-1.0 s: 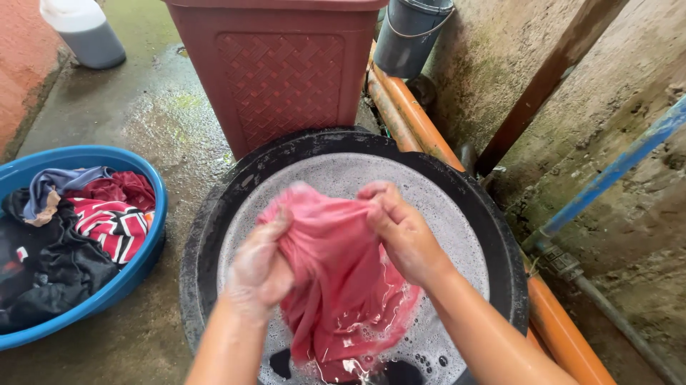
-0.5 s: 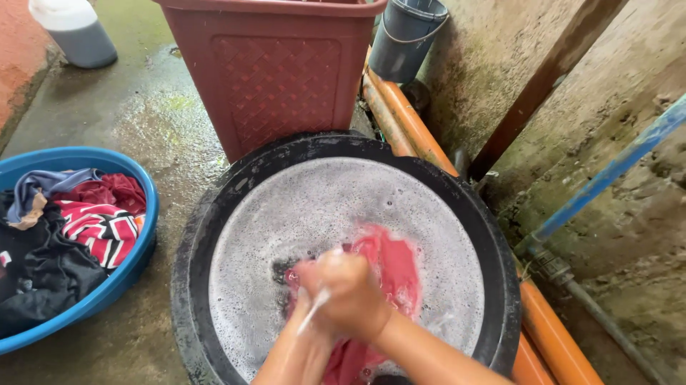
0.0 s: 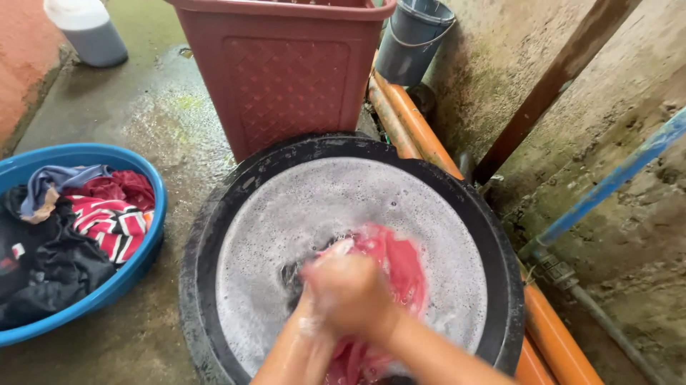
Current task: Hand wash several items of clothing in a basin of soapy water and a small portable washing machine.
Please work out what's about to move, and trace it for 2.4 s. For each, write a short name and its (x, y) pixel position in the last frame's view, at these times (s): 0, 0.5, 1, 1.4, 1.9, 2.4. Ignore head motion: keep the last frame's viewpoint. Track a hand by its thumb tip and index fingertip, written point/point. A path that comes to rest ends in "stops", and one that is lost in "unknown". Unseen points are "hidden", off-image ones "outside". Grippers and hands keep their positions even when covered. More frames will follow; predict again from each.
pink garment: (381, 287) (362, 293) (348, 270) (346, 265) (351, 258) (353, 254)
left hand: (366, 239)/(368, 252) (333, 207)/(346, 214) (263, 198)/(307, 192) (272, 220)/(296, 199) (244, 206)/(276, 212) (248, 198)/(267, 214)
right hand: (361, 231)/(371, 247) (376, 198)/(382, 220) (409, 179)/(401, 189) (425, 174)/(414, 177) (436, 171)/(429, 172) (435, 171)/(430, 174)

